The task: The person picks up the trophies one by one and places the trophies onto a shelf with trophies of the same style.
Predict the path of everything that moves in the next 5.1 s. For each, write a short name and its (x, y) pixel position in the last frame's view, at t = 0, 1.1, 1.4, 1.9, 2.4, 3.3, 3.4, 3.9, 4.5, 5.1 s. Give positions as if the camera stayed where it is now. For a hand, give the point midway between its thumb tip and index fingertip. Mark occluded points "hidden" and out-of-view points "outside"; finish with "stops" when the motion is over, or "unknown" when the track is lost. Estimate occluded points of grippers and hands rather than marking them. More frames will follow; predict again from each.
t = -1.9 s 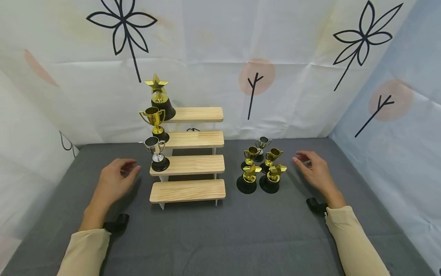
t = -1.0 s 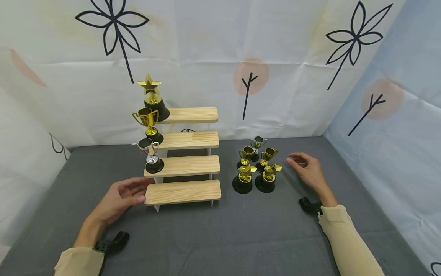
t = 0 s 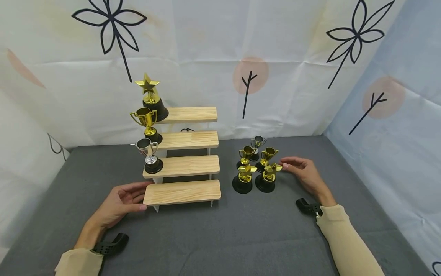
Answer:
gold star trophy with black base: (268, 177) (268, 177) (268, 177) (268, 178) (268, 177) (268, 178) (268, 178) (271, 174) (274, 168) (277, 163)
right hand: (282, 164) (269, 179) (267, 180) (268, 180) (267, 180) (268, 181) (268, 181) (271, 177) (273, 170) (276, 166)

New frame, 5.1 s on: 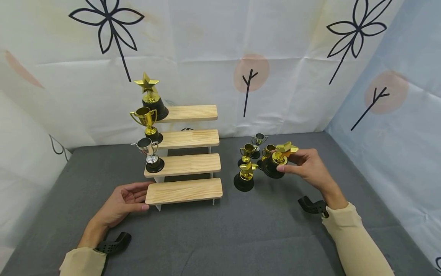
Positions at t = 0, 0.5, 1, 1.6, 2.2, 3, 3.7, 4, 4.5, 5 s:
gold star trophy with black base: (278, 160) (279, 148) (268, 128) (251, 112) (231, 99) (212, 93) (200, 91) (196, 90) (192, 94) (189, 97)
right hand: (277, 163) (277, 149) (267, 130) (248, 115) (228, 102) (209, 96) (196, 92) (192, 92) (188, 96) (186, 99)

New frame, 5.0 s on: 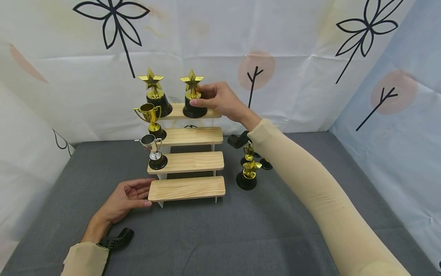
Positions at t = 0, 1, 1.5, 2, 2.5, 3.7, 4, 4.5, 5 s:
gold star trophy with black base: (194, 94) (188, 94) (185, 94) stops
right hand: (190, 96) (185, 94) (180, 95) (178, 96) (178, 95) (182, 94) (183, 94) (195, 95) (205, 99)

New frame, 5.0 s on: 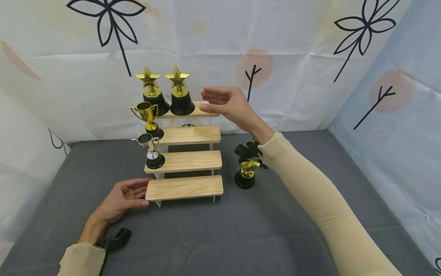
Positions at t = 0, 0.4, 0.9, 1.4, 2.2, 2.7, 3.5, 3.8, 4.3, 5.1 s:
right hand: (202, 97) (209, 103) (221, 118) (232, 130) (251, 146) (256, 149) (251, 162) (250, 166) (246, 170) (244, 175)

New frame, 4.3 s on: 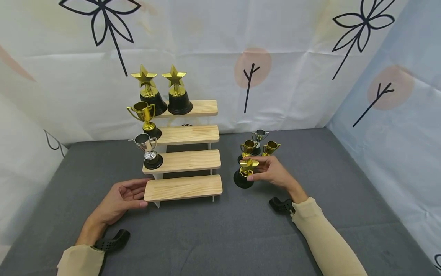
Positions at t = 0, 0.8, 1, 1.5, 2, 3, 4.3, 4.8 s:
gold star trophy with black base: (246, 172) (245, 173) (246, 173) (245, 173) (246, 172) (246, 170) (252, 156) (257, 151)
right hand: (245, 169) (243, 174) (243, 174) (241, 174) (241, 174) (242, 172) (247, 157) (252, 152)

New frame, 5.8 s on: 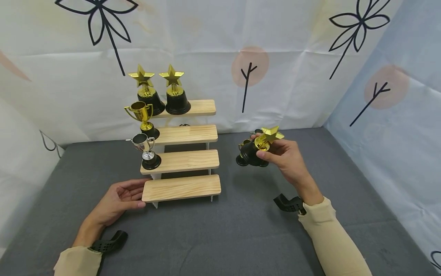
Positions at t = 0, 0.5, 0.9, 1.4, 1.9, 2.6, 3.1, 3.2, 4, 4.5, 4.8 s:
gold star trophy with black base: (260, 145) (255, 134) (247, 119) (238, 107) (229, 100) (218, 91) (212, 89) (210, 88) (206, 89) stops
right hand: (255, 145) (249, 135) (241, 119) (233, 108) (223, 101) (212, 93) (205, 88) (204, 88) (200, 89) stops

